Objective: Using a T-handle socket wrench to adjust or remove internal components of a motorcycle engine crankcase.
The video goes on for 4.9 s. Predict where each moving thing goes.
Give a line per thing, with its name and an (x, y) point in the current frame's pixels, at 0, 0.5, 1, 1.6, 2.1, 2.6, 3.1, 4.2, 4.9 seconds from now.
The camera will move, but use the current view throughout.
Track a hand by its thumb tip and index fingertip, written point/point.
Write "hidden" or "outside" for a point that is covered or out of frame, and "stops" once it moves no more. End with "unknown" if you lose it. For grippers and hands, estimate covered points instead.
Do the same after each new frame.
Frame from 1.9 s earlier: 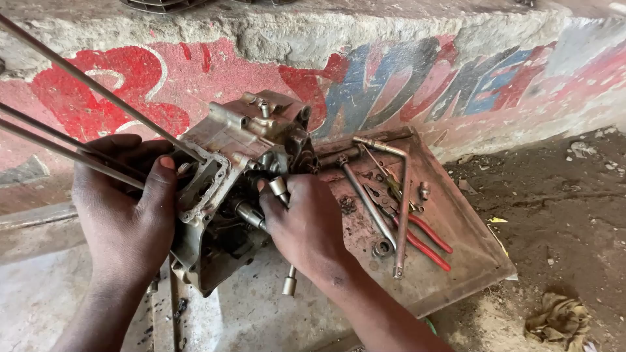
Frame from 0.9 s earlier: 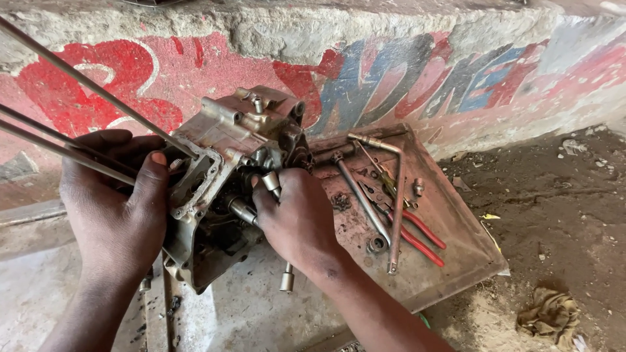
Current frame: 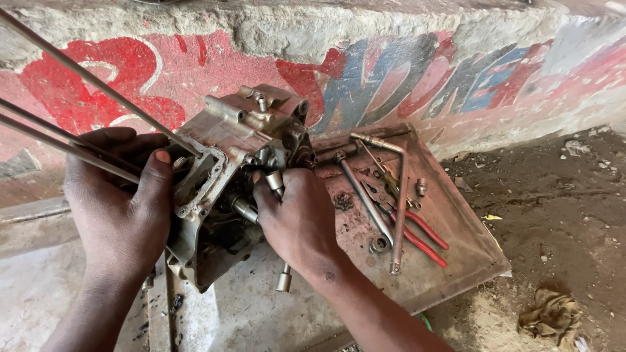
right hand: (254, 178)/(262, 204) (258, 179)/(267, 207) (259, 179)/(264, 207) (259, 185)/(255, 186) (258, 175)/(268, 207) (254, 189)/(252, 186) (253, 190)/(257, 195) (254, 193)/(257, 190) (252, 181)/(259, 202)

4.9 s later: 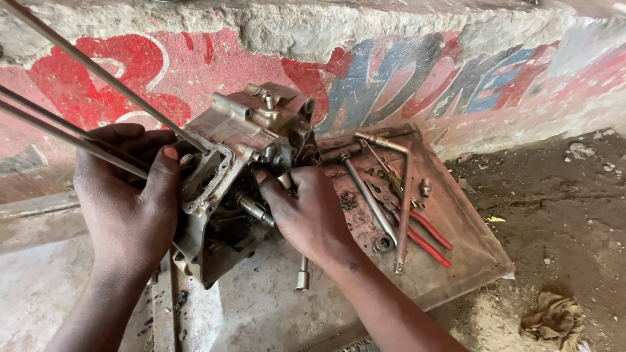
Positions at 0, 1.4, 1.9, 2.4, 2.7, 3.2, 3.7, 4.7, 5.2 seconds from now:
three-way socket wrench: (300, 230) (297, 225) (294, 228) (290, 231) (292, 234) (319, 239) (339, 246) (376, 241) (351, 264)
short metal bolt: hidden hidden hidden hidden (258, 180) (282, 180) (307, 191) hidden hidden
right hand: (257, 179)/(264, 200) (260, 190)/(263, 196) (266, 184)/(280, 208) (259, 188)/(256, 183) (261, 185)/(258, 181) (290, 185)/(284, 188) (311, 195)/(296, 200) (369, 205)/(361, 203) (321, 232)/(322, 232)

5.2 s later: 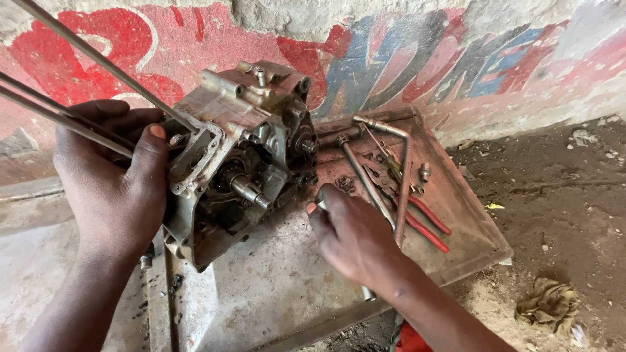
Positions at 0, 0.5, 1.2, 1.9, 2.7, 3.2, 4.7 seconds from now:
three-way socket wrench: (347, 249) (366, 217) (335, 257) (346, 223) (293, 219) (290, 238) (293, 230)
right hand: (316, 217)/(318, 217) (356, 194)/(348, 174) (308, 244)/(312, 218) (333, 212)/(334, 184) (295, 212)/(294, 205) (285, 243)/(286, 235) (283, 227)/(278, 221)

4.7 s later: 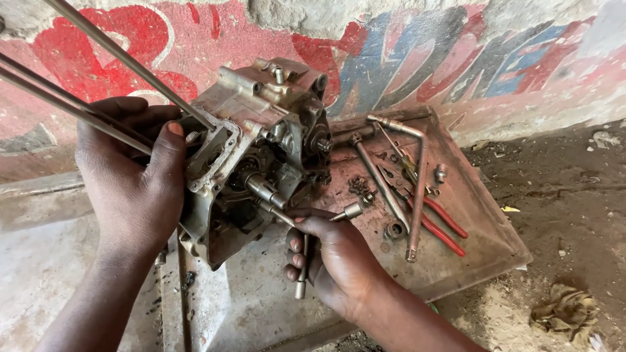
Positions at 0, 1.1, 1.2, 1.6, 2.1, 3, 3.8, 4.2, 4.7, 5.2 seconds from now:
left hand: (169, 124)/(140, 107) (173, 146)/(162, 122) (175, 142)/(166, 122) (166, 146)/(154, 121) (174, 136)/(149, 121) (182, 144)/(177, 135) (182, 145)/(176, 135) (179, 144)/(176, 136) (179, 142)/(175, 131) (181, 142)/(174, 130)
right hand: (296, 226)/(292, 219) (281, 212)/(281, 220) (286, 219)/(273, 206) (288, 218)/(273, 231) (284, 219)/(274, 233) (275, 217)/(272, 225) (281, 241)/(275, 242) (283, 235)/(269, 232) (284, 214)/(274, 230) (280, 214)/(272, 226)

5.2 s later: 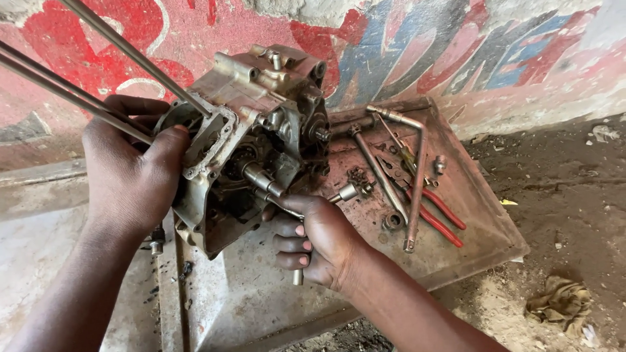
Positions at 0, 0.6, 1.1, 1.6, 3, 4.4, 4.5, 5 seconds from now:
three-way socket wrench: (302, 217) (298, 225) (286, 238) (307, 219) (306, 219) (303, 221) stops
right hand: (277, 204)/(268, 216) (272, 208)/(262, 225) (275, 223)/(272, 228) (281, 202)/(271, 215) (283, 206)/(273, 219) (279, 200)/(270, 216) (277, 203)/(268, 215) (278, 198)/(263, 209)

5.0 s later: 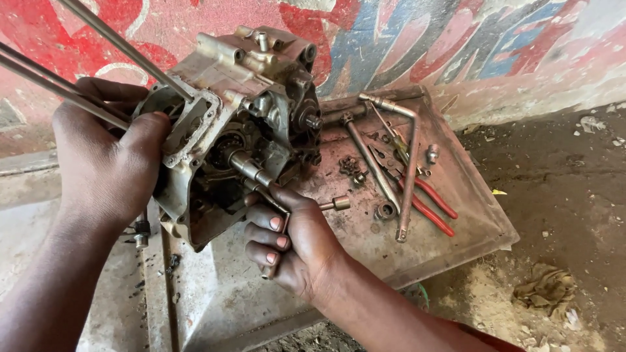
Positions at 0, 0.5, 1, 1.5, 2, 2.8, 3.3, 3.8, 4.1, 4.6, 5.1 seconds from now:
three-way socket wrench: (289, 213) (276, 232) (294, 210) (295, 211) (272, 232) (296, 213) (291, 211) (294, 211) (295, 208) (274, 231) (296, 209)
right hand: (266, 189)/(251, 200) (277, 214)/(270, 200) (272, 196)/(258, 210) (269, 193)/(257, 200) (271, 208)/(266, 184) (269, 193)/(259, 204) (263, 203)/(253, 217) (262, 211)/(258, 209) (269, 195)/(260, 211) (270, 222)/(266, 202) (266, 193)/(260, 213)

